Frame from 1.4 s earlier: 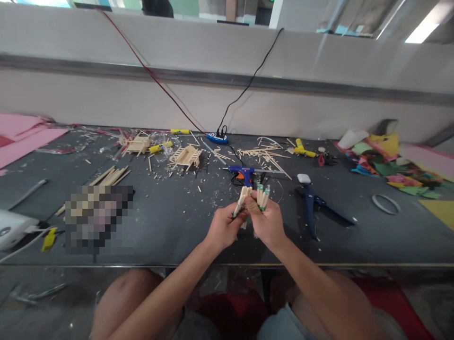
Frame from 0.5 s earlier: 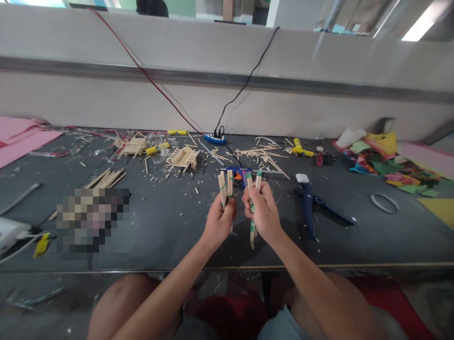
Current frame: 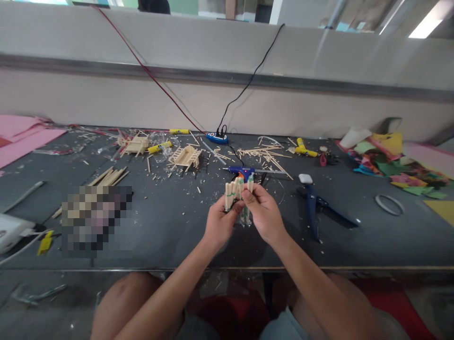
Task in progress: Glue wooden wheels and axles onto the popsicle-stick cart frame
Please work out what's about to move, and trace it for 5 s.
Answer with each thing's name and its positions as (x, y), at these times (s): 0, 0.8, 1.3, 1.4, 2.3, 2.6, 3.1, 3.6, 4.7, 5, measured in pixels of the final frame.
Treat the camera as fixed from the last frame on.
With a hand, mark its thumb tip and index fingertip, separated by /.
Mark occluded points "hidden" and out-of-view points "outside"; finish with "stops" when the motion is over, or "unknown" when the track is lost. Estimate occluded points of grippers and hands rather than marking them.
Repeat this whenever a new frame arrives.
bundle of wooden chopsticks: (238, 195) (248, 205) (248, 207) (249, 207) (238, 201) (238, 200) (245, 203) (246, 203) (245, 204) (247, 200)
green-printed plastic chopstick wrappers: (239, 200) (248, 211) (248, 213) (249, 213) (242, 207) (239, 205) (245, 207) (246, 207) (243, 209) (245, 203)
left hand: (243, 202)/(244, 198) (253, 215)/(256, 219) (255, 216)/(259, 222) (255, 216)/(260, 220) (243, 207)/(245, 206) (244, 207)/(248, 204) (249, 213)/(255, 208) (250, 213)/(255, 209) (248, 213)/(255, 205) (252, 210)/(255, 211)
right hand: (245, 192)/(240, 191) (253, 204)/(248, 201) (252, 205)/(250, 205) (252, 206)/(251, 206) (257, 190)/(250, 193) (248, 198)/(242, 195) (250, 206)/(245, 202) (250, 207)/(244, 202) (248, 207)/(241, 203) (250, 205)/(243, 200)

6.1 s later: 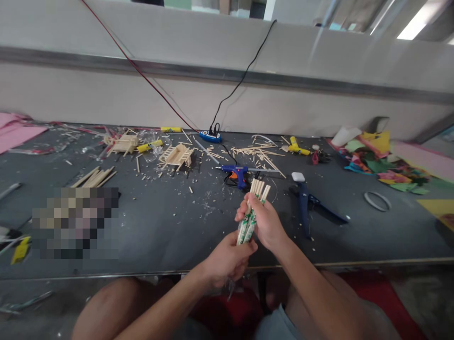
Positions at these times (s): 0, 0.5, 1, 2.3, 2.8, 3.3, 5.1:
bundle of wooden chopsticks: (251, 213) (242, 208) (254, 219) (287, 218) (288, 216) (273, 227) (252, 227)
green-printed plastic chopstick wrappers: (246, 231) (235, 230) (245, 234) (260, 260) hidden hidden hidden
left hand: (259, 244)/(250, 247) (246, 241)/(242, 243) (252, 256)/(248, 249) (260, 288)/(256, 304) unknown
right hand: (252, 194)/(247, 200) (235, 207)/(227, 217) (256, 202)/(248, 192) (320, 165)/(315, 185) (316, 167)/(313, 186) (289, 174)/(286, 193) (245, 197)/(253, 214)

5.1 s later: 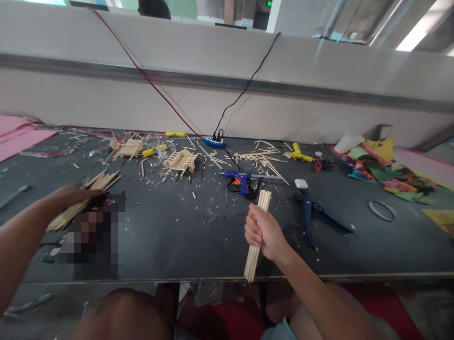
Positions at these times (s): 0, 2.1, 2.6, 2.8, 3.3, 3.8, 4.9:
bundle of wooden chopsticks: (257, 236) (254, 237) (254, 239) (255, 241) (259, 237) (263, 228) (250, 223)
bunch of bare wooden sticks: (84, 200) hidden hidden hidden (196, 170) (224, 216) (231, 214)
right hand: (250, 205)/(257, 222) (245, 208)/(253, 225) (243, 210)/(252, 229) (244, 211)/(253, 230) (252, 205)/(257, 223) (259, 201)/(254, 211) (240, 208)/(225, 205)

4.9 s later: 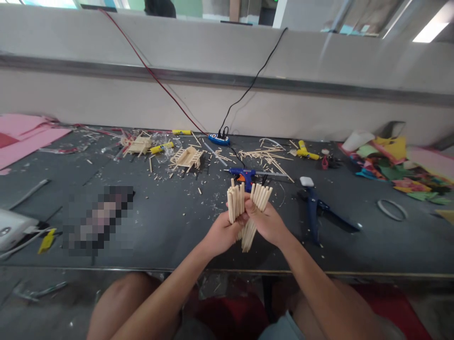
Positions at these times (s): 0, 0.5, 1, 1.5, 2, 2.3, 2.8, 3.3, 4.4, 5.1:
bundle of wooden chopsticks: (255, 215) (251, 232) (245, 219) (276, 214) (275, 219) (278, 220) (282, 220) (286, 222) (264, 221) (257, 213)
black smartphone: (101, 217) (101, 217) (101, 217) (101, 217) (105, 216) (106, 215) (129, 209) (149, 212) stops
left hand: (249, 217)/(247, 226) (269, 251)/(261, 247) (254, 223)/(257, 217) (223, 216)/(222, 200) (112, 221)/(99, 211) (114, 221)/(97, 212) (135, 216)/(123, 208) (155, 218)/(140, 207) (257, 246)/(264, 237) (262, 224)/(266, 221)
right hand: (245, 201)/(231, 198) (236, 222)/(238, 219) (227, 227)/(225, 215) (263, 203)/(266, 202) (262, 208)/(266, 207) (263, 208)/(268, 207) (267, 209)/(271, 208) (270, 212)/(273, 210) (248, 224)/(250, 224) (238, 214)/(242, 213)

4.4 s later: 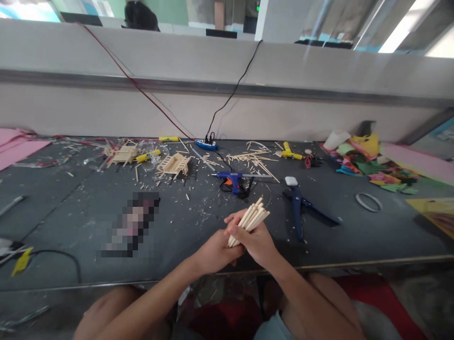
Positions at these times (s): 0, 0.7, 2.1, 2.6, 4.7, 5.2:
bundle of wooden chopsticks: (248, 224) (240, 216) (231, 227) (235, 211) hidden hidden
left hand: (243, 249)/(249, 240) (246, 227)/(251, 223) (231, 234)/(237, 236) (230, 234)/(233, 231) unknown
right hand: (230, 229)/(232, 228) (220, 219)/(224, 218) (209, 234)/(209, 230) (220, 201)/(224, 211) (204, 225)/(204, 212) (214, 219)/(213, 219)

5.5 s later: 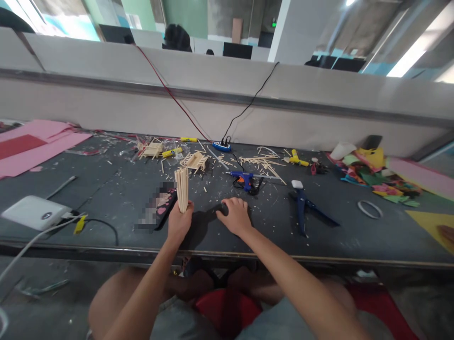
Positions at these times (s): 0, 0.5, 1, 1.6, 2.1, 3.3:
bundle of wooden chopsticks: hidden (185, 193) (185, 193) (188, 192) (190, 191) (202, 191)

